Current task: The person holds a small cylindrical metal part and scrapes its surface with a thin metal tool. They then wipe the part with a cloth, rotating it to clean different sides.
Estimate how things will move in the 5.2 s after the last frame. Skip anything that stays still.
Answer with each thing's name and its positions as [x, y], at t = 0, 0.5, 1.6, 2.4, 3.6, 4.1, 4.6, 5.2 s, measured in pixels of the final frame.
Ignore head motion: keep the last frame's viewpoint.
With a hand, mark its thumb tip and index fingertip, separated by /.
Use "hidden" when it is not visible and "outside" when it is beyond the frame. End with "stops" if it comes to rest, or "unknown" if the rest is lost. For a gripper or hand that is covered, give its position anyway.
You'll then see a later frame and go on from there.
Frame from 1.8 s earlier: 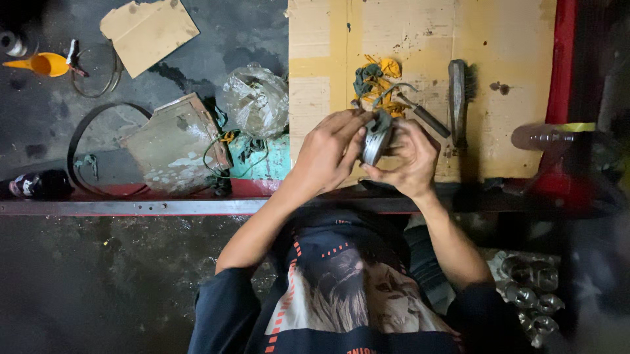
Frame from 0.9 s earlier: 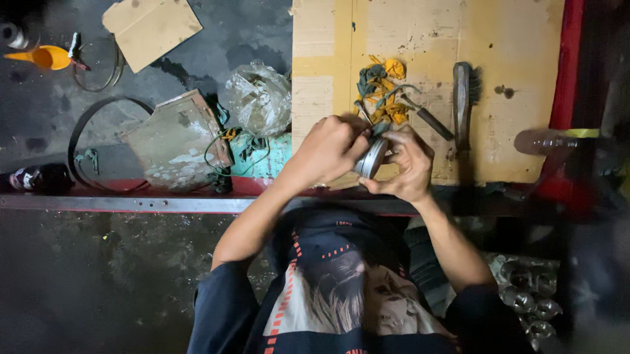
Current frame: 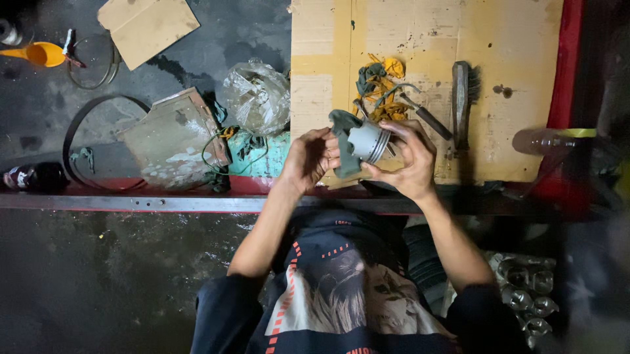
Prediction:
silver metal piston: [369, 142] [372, 120] [380, 131] [382, 130] hidden [370, 149] [382, 144] [371, 147]
grey-green wiping cloth: [344, 141] [343, 137] [314, 127] [373, 126] [388, 124] [379, 130] [383, 134] [376, 124]
left hand: [324, 131]/[336, 138] [345, 160]/[352, 141] [300, 90]/[305, 118] [358, 154]/[373, 130] [379, 130]/[382, 116] [367, 129]/[371, 103] [373, 156]/[378, 114] [369, 129]/[365, 113]
right hand: [366, 166]/[386, 124] [362, 145]/[393, 111] [389, 147]/[389, 112] [409, 111]/[372, 116] [395, 129]/[374, 126] [361, 159]/[378, 120] [404, 138]/[379, 128] [368, 157]/[375, 120]

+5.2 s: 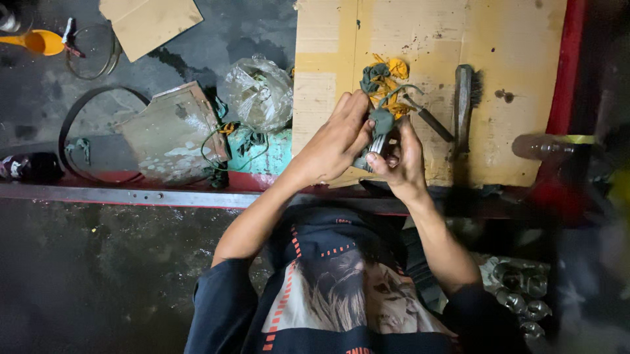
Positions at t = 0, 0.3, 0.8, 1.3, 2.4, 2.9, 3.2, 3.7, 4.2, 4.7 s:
silver metal piston: [374, 146] [380, 147] [377, 151] [370, 154] [359, 151] [367, 145] [365, 148] [368, 154] [363, 170] [363, 162]
grey-green wiping cloth: [380, 123] [375, 129] [370, 133] [363, 135] [351, 128] [351, 129] [355, 126] [356, 135] [360, 136] [359, 139]
left hand: [372, 128]/[369, 112] [367, 156]/[370, 108] [373, 161]/[371, 118] [362, 165]/[370, 118] [352, 149]/[358, 127] [354, 155]/[362, 126] [360, 142]/[368, 130] [360, 162]/[369, 130] [363, 156]/[374, 128] [355, 159]/[364, 123]
right hand: [371, 156]/[379, 119] [383, 139]/[373, 120] [388, 146]/[376, 126] [380, 150]/[369, 121] [361, 153]/[363, 120] [359, 160]/[375, 129] [357, 164]/[385, 134] [361, 175]/[381, 134] [352, 189]/[381, 154] [351, 184]/[373, 151]

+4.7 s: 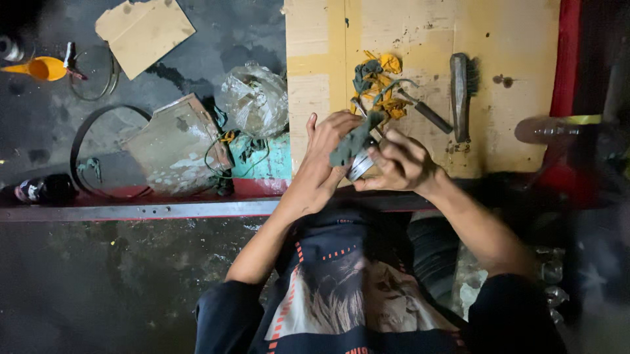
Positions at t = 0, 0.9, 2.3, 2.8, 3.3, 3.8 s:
silver metal piston: [360, 162] [360, 155] [368, 109] [368, 113] [392, 103] [389, 109]
grey-green wiping cloth: [354, 141] [355, 117] [317, 115] [343, 110] [320, 111] [345, 124]
left hand: [352, 161]/[357, 124] [342, 154]/[351, 123] [319, 130]/[314, 111] [355, 141]/[364, 113] [333, 143]/[343, 118] [355, 149]/[372, 128]
right hand: [352, 184]/[370, 151] [366, 168]/[361, 170] [394, 98]/[357, 111] [386, 103]/[351, 106] [427, 100]/[371, 119] [416, 104]/[372, 121]

